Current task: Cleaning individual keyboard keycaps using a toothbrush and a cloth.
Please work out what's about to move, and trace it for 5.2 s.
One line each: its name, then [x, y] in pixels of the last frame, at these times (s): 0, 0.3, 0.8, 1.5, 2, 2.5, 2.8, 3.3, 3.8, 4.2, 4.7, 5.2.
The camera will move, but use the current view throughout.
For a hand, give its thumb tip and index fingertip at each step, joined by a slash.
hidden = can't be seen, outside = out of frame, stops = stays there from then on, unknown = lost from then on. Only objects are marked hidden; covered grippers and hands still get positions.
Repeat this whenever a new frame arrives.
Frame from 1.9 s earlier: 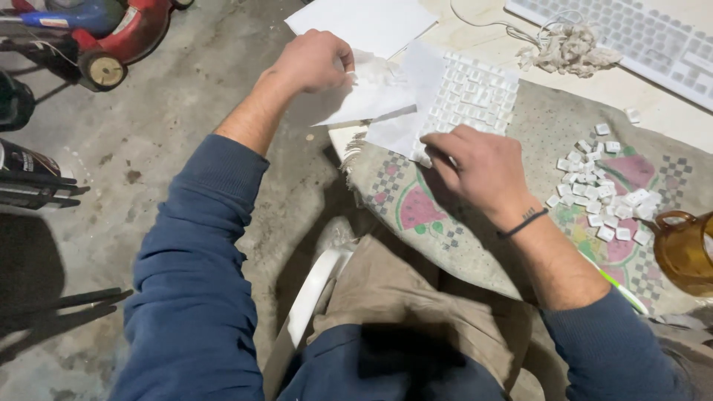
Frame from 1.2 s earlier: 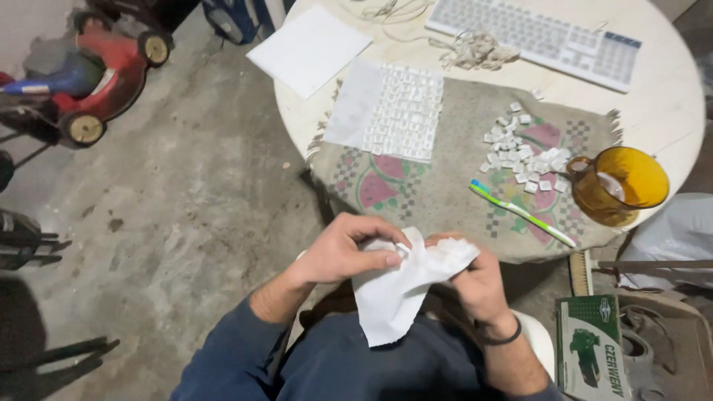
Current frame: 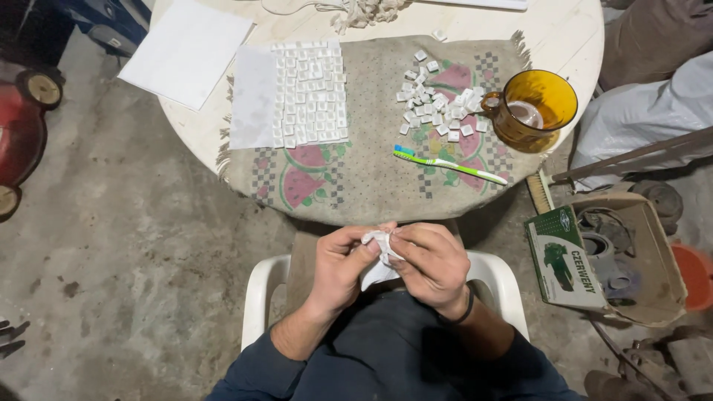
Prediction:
white paper towel: [380, 256] [384, 239] [393, 231] [384, 249] [382, 252] [381, 252] [381, 245] [389, 258] [394, 265] [395, 264] [392, 267] [382, 271]
left hand: [378, 247]/[384, 232] [380, 250]/[380, 228] [390, 249]/[391, 227] [385, 243]/[387, 234] [379, 248]/[383, 231] [379, 247]/[385, 232] [375, 245]/[379, 228] [375, 254]/[374, 226] [382, 259]/[381, 219] [378, 248]/[381, 224] [386, 249]/[375, 235] [365, 243]/[371, 222]
right hand: [392, 252]/[397, 237] [395, 242]/[403, 225] [396, 240]/[400, 230] [395, 245]/[403, 230] [390, 252]/[398, 225] [388, 250]/[400, 236] [386, 247]/[401, 223] [392, 249]/[401, 237] [407, 236]/[405, 226] [410, 231]/[408, 216] [405, 238]/[400, 223] [387, 249]/[387, 234]

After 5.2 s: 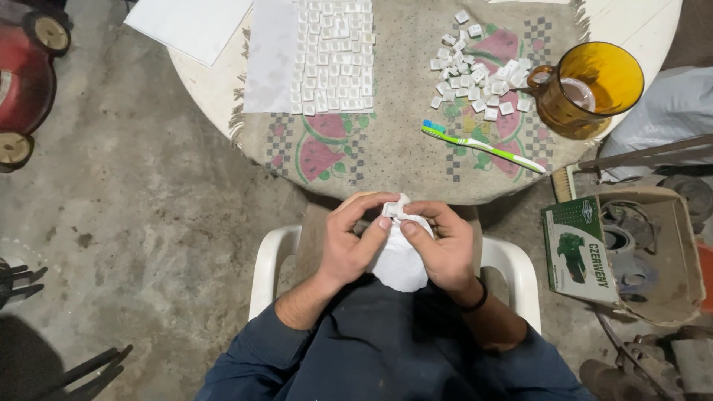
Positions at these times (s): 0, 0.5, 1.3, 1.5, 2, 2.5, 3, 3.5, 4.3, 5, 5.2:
white paper towel: [401, 251] [412, 247] [403, 238] [399, 230] [403, 247] [401, 250] [415, 251] [422, 240] [413, 234] stops
white keycap: [391, 209] [381, 217] [393, 228] [388, 219] hidden hidden hidden [337, 192] [310, 131] [296, 136] [294, 135]
left hand: [386, 220]/[393, 199] [388, 231]/[390, 209] [398, 241]/[395, 229] [390, 234]/[391, 222] [398, 243]/[400, 232] [397, 249]/[398, 241] [401, 255]/[403, 237] [334, 197]/[337, 183] [321, 144]/[312, 122] [293, 142]/[281, 133] [285, 134]/[279, 124]
right hand: [407, 227]/[408, 211] [422, 226]/[423, 212] [403, 241]/[405, 233] [405, 237]/[404, 227] [413, 238]/[412, 226] [412, 245]/[405, 233] [428, 247]/[419, 238] [437, 231]/[429, 219] [426, 222]/[419, 210] stops

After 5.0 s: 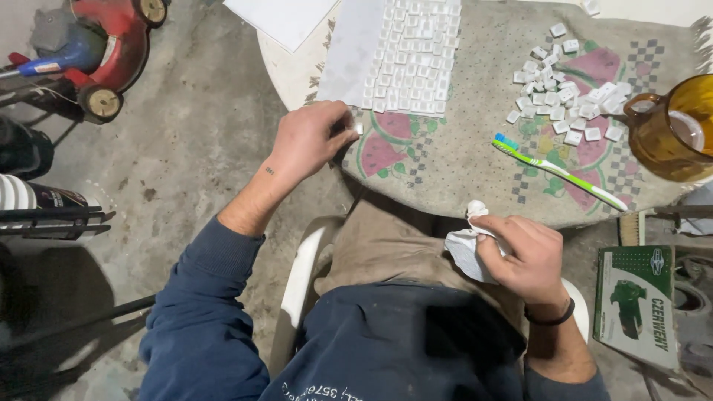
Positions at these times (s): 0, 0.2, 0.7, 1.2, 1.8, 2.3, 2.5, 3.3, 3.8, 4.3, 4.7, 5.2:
white paper towel: [469, 245] [470, 245] [469, 245] [468, 244] [466, 244] [466, 245] [465, 244] [466, 245] [466, 247] [464, 255] [472, 234] [469, 260]
white keycap: [359, 128] [357, 127] [354, 113] [350, 99] hidden hidden hidden hidden [373, 102] [350, 97] stops
left hand: [354, 133]/[344, 123] [349, 125]/[344, 114] [347, 123]/[353, 123] [340, 100]/[340, 95] [347, 91]/[344, 86] [353, 95]/[348, 89] [354, 95]/[348, 87] [376, 117]/[371, 104] [388, 119]/[388, 104] [451, 271]/[466, 221] [436, 246]/[442, 234] [442, 252]/[448, 232]
right hand: [484, 234]/[479, 221] [484, 234]/[479, 220] [484, 233]/[479, 219] [482, 234]/[477, 220] [482, 234]/[476, 220] [480, 234]/[475, 220] [480, 234]/[475, 219] [481, 235]/[474, 219] [482, 237]/[475, 223] [470, 252]/[477, 223] [509, 230]/[519, 193] [491, 249]/[526, 190]

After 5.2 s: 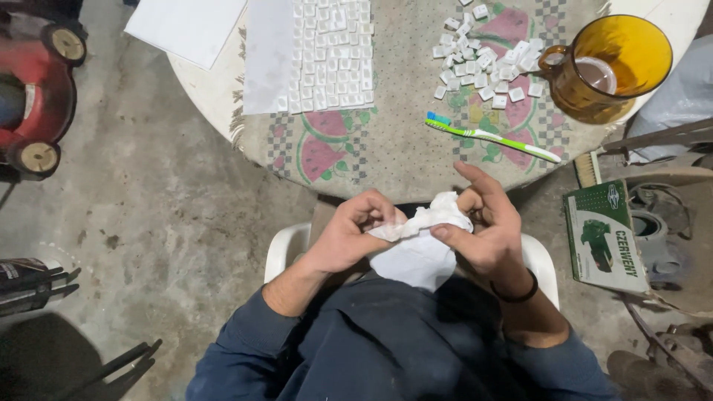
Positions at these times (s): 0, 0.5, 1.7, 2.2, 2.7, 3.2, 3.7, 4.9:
white paper towel: [419, 243] [418, 235] [409, 245] [410, 234] [251, 117] [210, 74] [221, 85] [219, 63]
left hand: [394, 241]/[396, 220] [390, 262]/[397, 208] [371, 256]/[380, 239] [373, 252]/[381, 234] [220, 100]/[225, 91] [208, 18]/[211, 13] [233, 56]/[235, 50] outside
right hand: [437, 229]/[457, 166] [426, 235]/[425, 186] unknown

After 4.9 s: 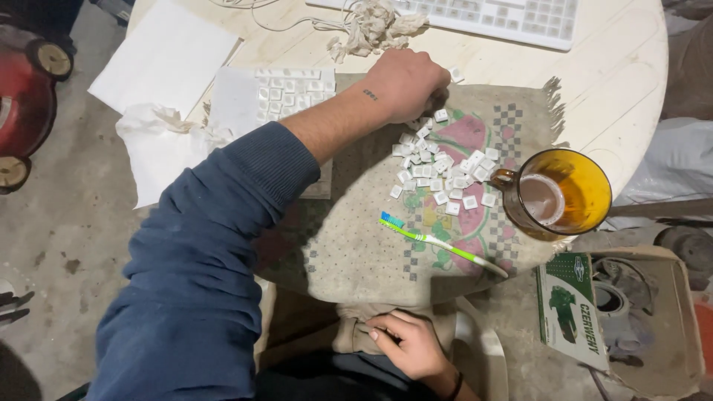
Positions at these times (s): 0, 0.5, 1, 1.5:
white keycap: hidden hidden [297, 234] [271, 273]
left hand: [427, 99]/[434, 95] [396, 132]/[400, 117] [277, 250]/[288, 228] [252, 287]/[259, 269]
right hand: [374, 334]/[371, 325] [385, 335]/[381, 326] [432, 246]/[439, 228] [442, 301]/[441, 287]

